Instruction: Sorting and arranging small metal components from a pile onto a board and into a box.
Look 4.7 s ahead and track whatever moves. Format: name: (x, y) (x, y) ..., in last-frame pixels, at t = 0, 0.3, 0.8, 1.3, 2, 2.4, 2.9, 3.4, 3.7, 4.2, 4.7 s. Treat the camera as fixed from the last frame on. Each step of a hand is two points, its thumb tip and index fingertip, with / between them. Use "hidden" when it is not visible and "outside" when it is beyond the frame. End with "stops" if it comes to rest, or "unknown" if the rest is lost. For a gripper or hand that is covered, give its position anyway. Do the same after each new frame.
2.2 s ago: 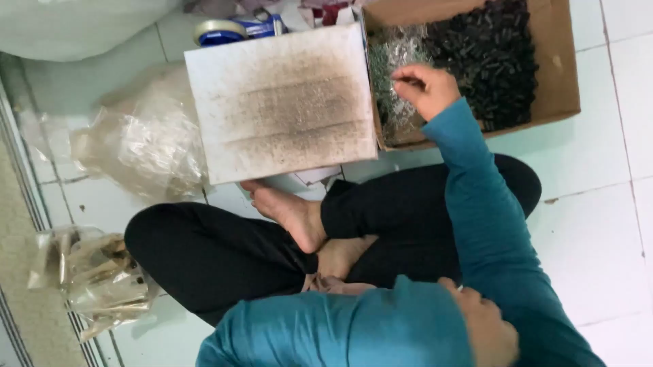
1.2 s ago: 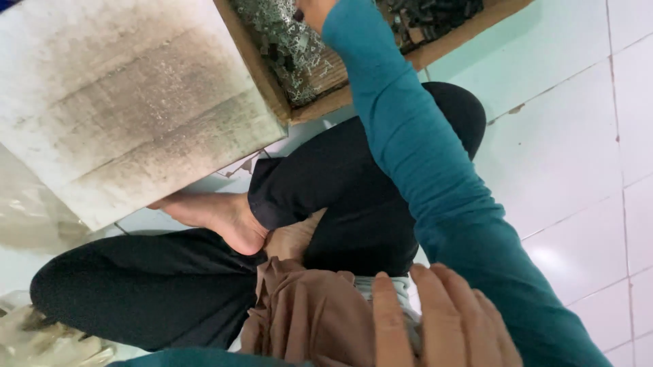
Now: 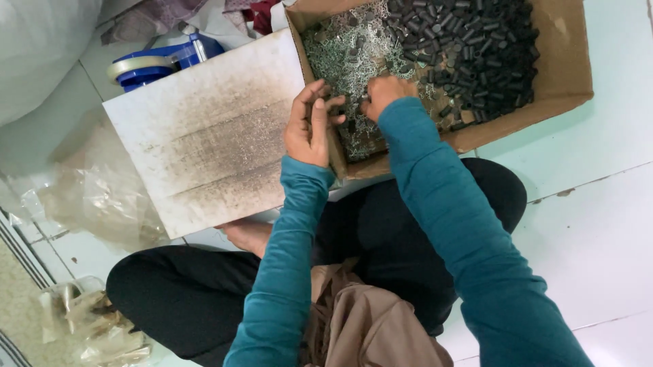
bunch of small flat metal plates: hidden hidden hidden hidden (324, 103) (286, 150) (281, 149) (297, 148) (324, 143) (322, 148) (282, 156)
left hand: (315, 102)/(321, 80) (313, 107)/(319, 85) (313, 111)/(320, 91) (314, 111)/(329, 98) (300, 84)/(324, 71) (260, 128)/(277, 113) (253, 131)/(279, 114) (269, 127)/(296, 112) (289, 122)/(323, 105) (283, 126)/(316, 106) (234, 142)/(266, 114)
right hand: (368, 104)/(374, 99) (361, 93)/(356, 88) (351, 102)/(353, 96) (377, 101)/(383, 97) (356, 108)/(349, 101) (343, 127)/(338, 117) (361, 94)/(356, 90) (376, 95)/(374, 86) (349, 116)/(344, 100) (348, 106)/(348, 96) (294, 148)/(284, 143)

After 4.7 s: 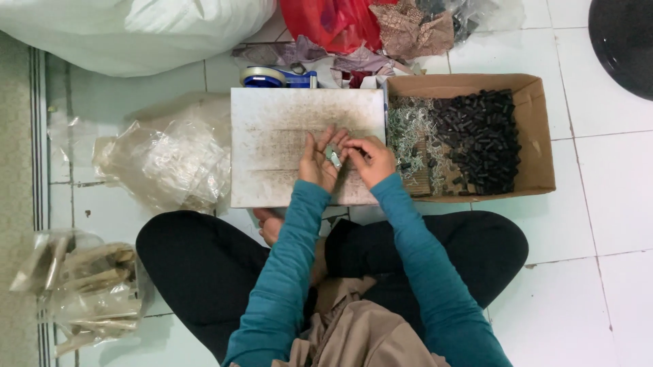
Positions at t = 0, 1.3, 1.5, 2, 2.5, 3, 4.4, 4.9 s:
bunch of small flat metal plates: (333, 157) (267, 134) (269, 130) (265, 126) (270, 121) (280, 130) (272, 125) (272, 125)
left hand: (306, 132)/(332, 124) (310, 148)/(303, 124) (309, 148)/(300, 125) (303, 147)/(297, 123) (304, 145)/(298, 121) (311, 157)/(307, 119) (382, 119)/(389, 118) (365, 119)/(373, 123)
right hand: (350, 150)/(346, 142) (311, 142)/(303, 135) (310, 141)/(302, 136) (310, 136)/(302, 134) (312, 137)/(301, 130) (362, 132)/(354, 123) (405, 139)/(403, 135) (382, 156)/(381, 145)

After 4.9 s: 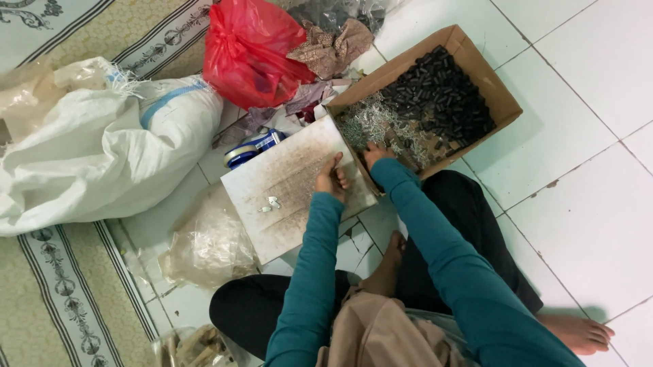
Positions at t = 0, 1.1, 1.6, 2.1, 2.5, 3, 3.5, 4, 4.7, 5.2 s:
bunch of small flat metal plates: hidden (344, 170) (327, 182) hidden hidden hidden hidden hidden hidden hidden
tangle of small silver metal parts: (373, 125) (373, 125) (373, 125) (373, 125) (373, 125) (381, 128) (360, 121) stops
left hand: (330, 156)/(340, 153) (325, 158)/(340, 151) (306, 174)/(320, 165) (255, 190)/(253, 180) (338, 148)/(346, 144) (351, 152)/(341, 143) (347, 151)/(340, 140) (348, 151)/(341, 137) (350, 148)/(346, 136) (349, 148)/(346, 139)
right hand: (371, 163)/(366, 155) (353, 158)/(352, 150) (371, 149)/(377, 148) (375, 160)/(374, 157) (369, 166)/(368, 163) (354, 144)/(342, 126) (364, 136)/(364, 136) (353, 118)/(360, 117) (351, 130)/(353, 126) (365, 128)/(358, 121)

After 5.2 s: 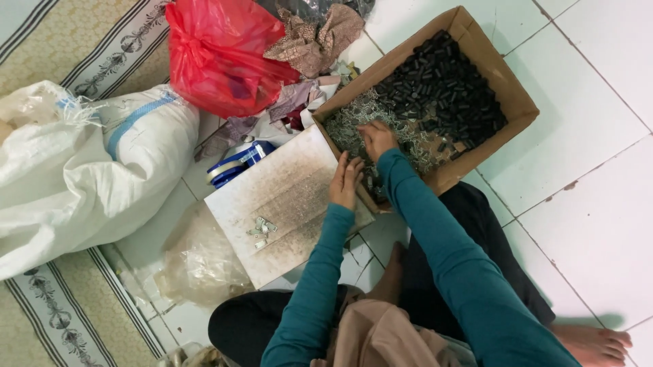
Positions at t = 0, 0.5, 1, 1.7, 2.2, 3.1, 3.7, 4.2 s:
bunch of small flat metal plates: hidden hidden (359, 170) (365, 172) (366, 168) (354, 168) (348, 177) (325, 209)
left hand: (349, 165)/(345, 152) (351, 163)/(350, 152) (345, 156)/(361, 150) (353, 155)/(370, 152) (351, 153)/(368, 147) (332, 157)/(357, 146) (326, 168)/(350, 157) (304, 203)/(325, 187)
right hand: (365, 131)/(357, 124) (360, 130)/(361, 129) (381, 145)/(376, 140) (408, 125)/(410, 125) (411, 117)/(409, 117) (381, 180)/(376, 169) (373, 170)/(376, 166) (376, 170)/(374, 161)

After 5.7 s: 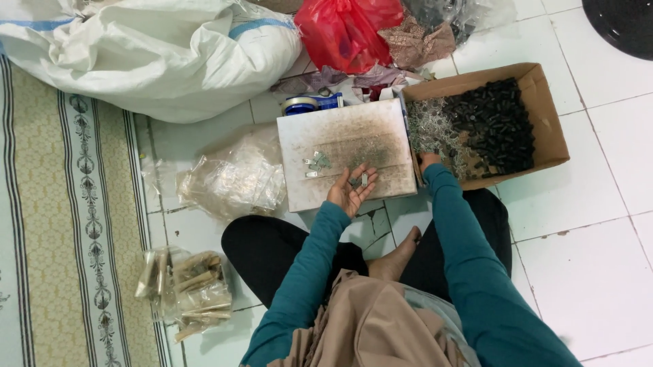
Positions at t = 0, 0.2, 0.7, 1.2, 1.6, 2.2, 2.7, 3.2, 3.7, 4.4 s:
bunch of small flat metal plates: (359, 181) (363, 181) (375, 184) hidden hidden hidden hidden hidden hidden hidden
left hand: (345, 166)/(366, 164) (349, 166)/(370, 165) (363, 167)/(383, 167) (303, 163)/(313, 160) (300, 167)/(309, 158) (405, 178)/(411, 170) (408, 172)/(415, 156) (408, 170)/(414, 154) (409, 164)/(415, 149) (408, 164)/(414, 149)
right hand: (422, 159)/(422, 160) (421, 150)/(426, 146) (419, 160)/(419, 157) (332, 175)/(330, 165) (376, 174)/(374, 165) (458, 183)/(457, 176) (417, 192)/(414, 189) (405, 183)/(404, 183) (449, 165)/(448, 154) (421, 205)/(422, 206)

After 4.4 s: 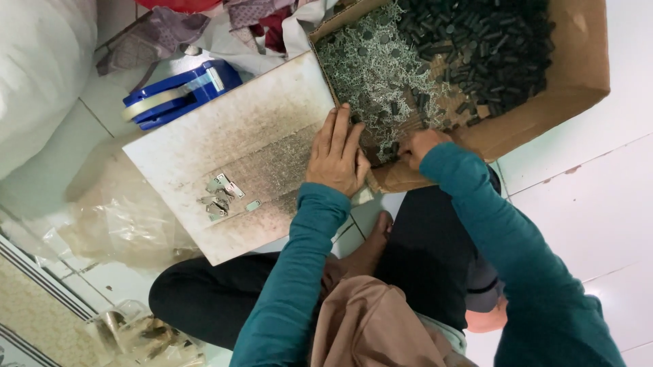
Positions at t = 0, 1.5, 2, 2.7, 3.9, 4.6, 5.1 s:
left hand: (359, 146)/(364, 119) (359, 148)/(363, 121) (362, 151)/(367, 126) (358, 150)/(369, 132) (333, 119)/(355, 111) (334, 117)/(361, 110) (336, 116)/(364, 108)
right hand: (402, 153)/(404, 148) (371, 127)/(375, 133) (372, 132)/(374, 133) (379, 118)/(377, 112) (455, 77)/(455, 78) (485, 85)/(478, 78) (474, 68)/(482, 73)

